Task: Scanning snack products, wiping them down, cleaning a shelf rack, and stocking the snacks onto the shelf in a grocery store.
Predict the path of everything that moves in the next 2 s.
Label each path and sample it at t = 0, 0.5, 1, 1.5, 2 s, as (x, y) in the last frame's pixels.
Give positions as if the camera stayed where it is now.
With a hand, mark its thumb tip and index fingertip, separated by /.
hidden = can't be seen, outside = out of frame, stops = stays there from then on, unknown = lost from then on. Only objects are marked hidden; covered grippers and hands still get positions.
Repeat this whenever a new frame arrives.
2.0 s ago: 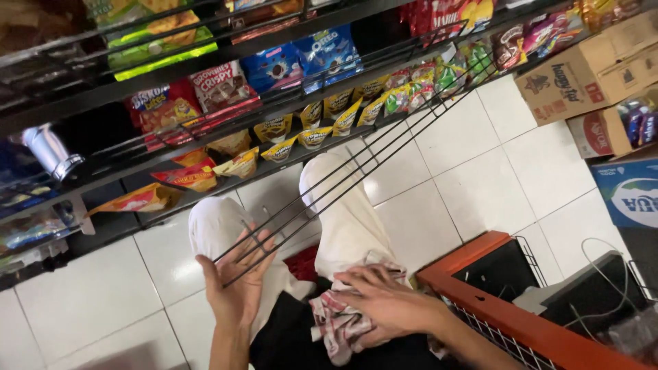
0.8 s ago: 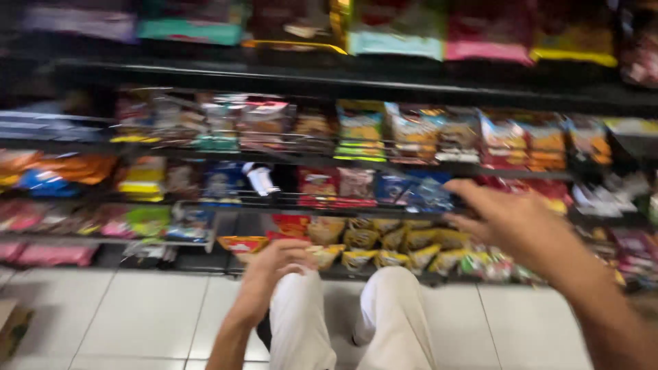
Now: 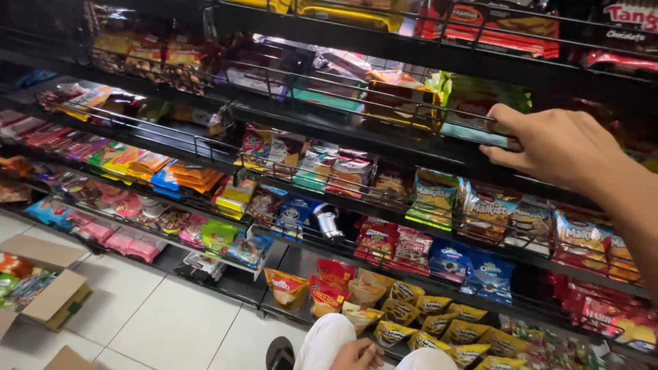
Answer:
left hand: (374, 346)/(379, 353) (353, 324)/(367, 329) (347, 320)/(360, 325) stops
right hand: (487, 156)/(498, 124) (476, 151)/(494, 120) (484, 127)/(486, 120) (491, 124)/(495, 119) (489, 126)/(498, 122)

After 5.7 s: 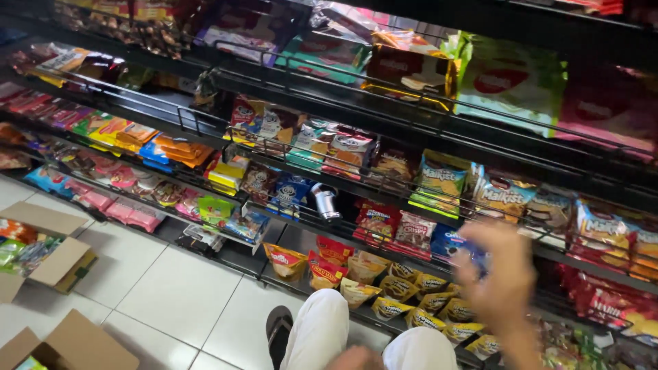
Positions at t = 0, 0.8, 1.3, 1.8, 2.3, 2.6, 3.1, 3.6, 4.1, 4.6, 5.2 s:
red and white checked cloth: hidden (335, 364) outside outside outside hidden hidden hidden hidden hidden hidden
open cardboard box of wafer packs: (62, 351) (62, 351) (62, 351) (62, 351) outside outside outside outside stops
left hand: (375, 360)/(381, 356) (264, 342)/(265, 330) outside outside outside outside outside outside outside outside outside
right hand: (457, 251)/(464, 235) (346, 347)/(345, 325) (320, 357)/(316, 336) outside outside outside outside outside outside outside outside

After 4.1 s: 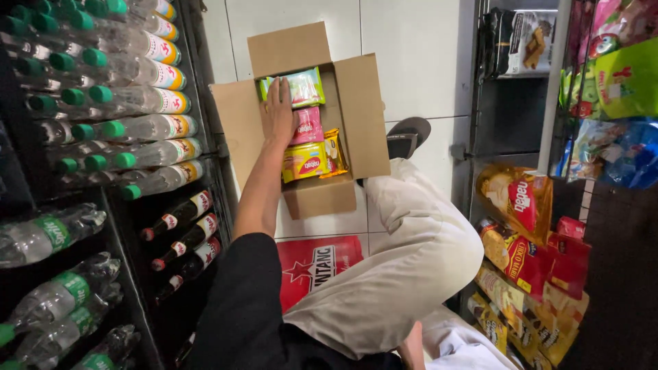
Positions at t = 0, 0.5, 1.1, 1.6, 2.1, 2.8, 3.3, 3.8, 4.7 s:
red and white checked cloth: hidden hidden hidden (410, 321) (467, 357) (533, 364) (540, 368) (550, 369) outside
lime green Nabati wafer pack: (295, 88) (295, 93) (290, 87) (331, 150) (518, 300) (474, 334) (517, 341) (522, 355) (506, 353)
left hand: (295, 114)/(284, 80) (289, 109)/(287, 86) (282, 97)/(276, 78) (328, 156)/(313, 137) (496, 282)/(505, 287) (492, 308)/(484, 323) (516, 304)/(515, 323) (525, 317)/(527, 336) (511, 315)/(514, 339)
right hand: (389, 313)/(393, 300) (387, 313)/(393, 298) (391, 314)/(399, 303) (404, 322)/(427, 312) (480, 368)/(502, 368) (521, 364)/(558, 367) outside (526, 358)/(568, 366) (532, 364)/(564, 369)

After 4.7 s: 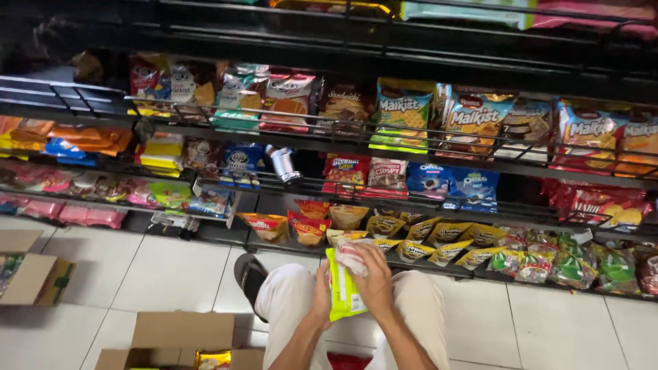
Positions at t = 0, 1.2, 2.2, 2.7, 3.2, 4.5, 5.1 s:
red and white checked cloth: (353, 258) (345, 270) (353, 272) (348, 280) (349, 279) (358, 289) (370, 294)
lime green Nabati wafer pack: (344, 285) (342, 287) (346, 293) (344, 279) (338, 276) (331, 276) (335, 269)
left hand: (325, 262)/(353, 261) (327, 265)/(352, 263) (338, 271)/(359, 272) (328, 270)/(352, 274) (322, 265)/(349, 263) (309, 263)/(338, 254) (332, 259)/(338, 255)
right hand: (345, 272)/(345, 251) (340, 281)/(340, 262) (346, 275)/(353, 259) (341, 296)/(345, 267) (341, 301)/(337, 278) (355, 294)/(355, 274) (370, 294)/(369, 272)

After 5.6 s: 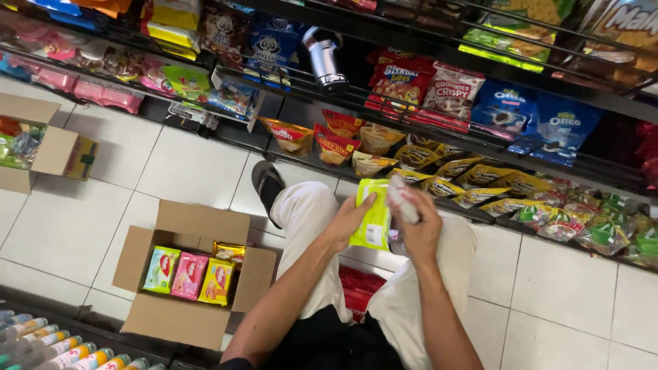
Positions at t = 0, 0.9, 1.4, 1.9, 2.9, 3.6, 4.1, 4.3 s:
red and white checked cloth: (402, 203) (390, 202) (378, 207) (378, 215) (390, 232) (377, 229) (385, 210) (372, 223)
lime green Nabati wafer pack: (373, 214) (369, 216) (365, 204) (353, 195) (362, 200) (358, 198) (364, 200) (354, 191)
left hand: (373, 195)/(382, 197) (360, 189)/(386, 198) (348, 180)/(378, 189) (328, 177)/(360, 178) (351, 180)/(361, 180) (350, 180)/(363, 183) (350, 181)/(381, 178) (337, 175)/(367, 171)
right hand: (395, 209)/(404, 192) (382, 208)/(387, 186) (365, 220)/(365, 197) (358, 230)/(355, 209) (391, 215)/(395, 199) (375, 227)/(380, 206) (378, 217)/(384, 195) (362, 237)/(363, 212)

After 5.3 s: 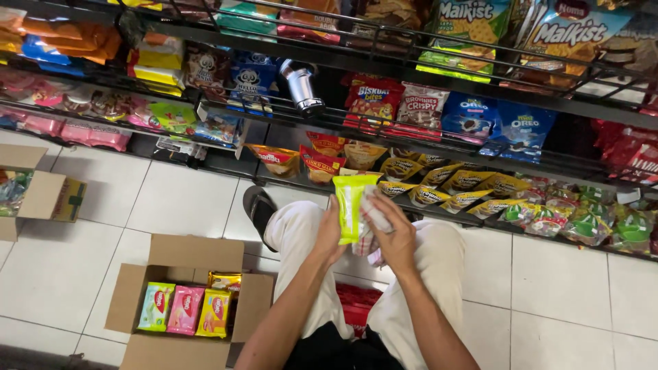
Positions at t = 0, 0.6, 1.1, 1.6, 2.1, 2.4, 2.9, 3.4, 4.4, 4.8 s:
red and white checked cloth: (374, 221) (359, 232) (362, 232) (499, 283) (416, 272) (422, 280) stops
lime green Nabati wafer pack: (355, 207) (350, 200) (338, 208) (325, 197) (317, 200) (318, 198) (315, 200) (326, 196) (327, 181) (326, 178)
black and silver barcode scanner: (301, 88) (301, 88) (301, 88) (301, 88) (301, 88) (301, 88) (298, 72) (385, 204) (374, 242) (362, 224)
left hand: (331, 197)/(355, 196) (337, 203)/(358, 205) (318, 193)/(354, 186) (304, 190)/(329, 176) (302, 188)/(320, 181) (306, 187)/(322, 179) (304, 189)/(318, 181) (312, 190)/(319, 180) (314, 192)/(307, 175) (315, 192)/(310, 175)
right hand: (366, 221)/(371, 199) (352, 236)/(356, 211) (361, 227)/(365, 205) (525, 277)/(558, 257) (398, 273)/(401, 238) (322, 166)/(329, 120) (299, 106)/(296, 72) (374, 263)/(396, 231) (358, 255)/(359, 253) (345, 238)/(348, 236)

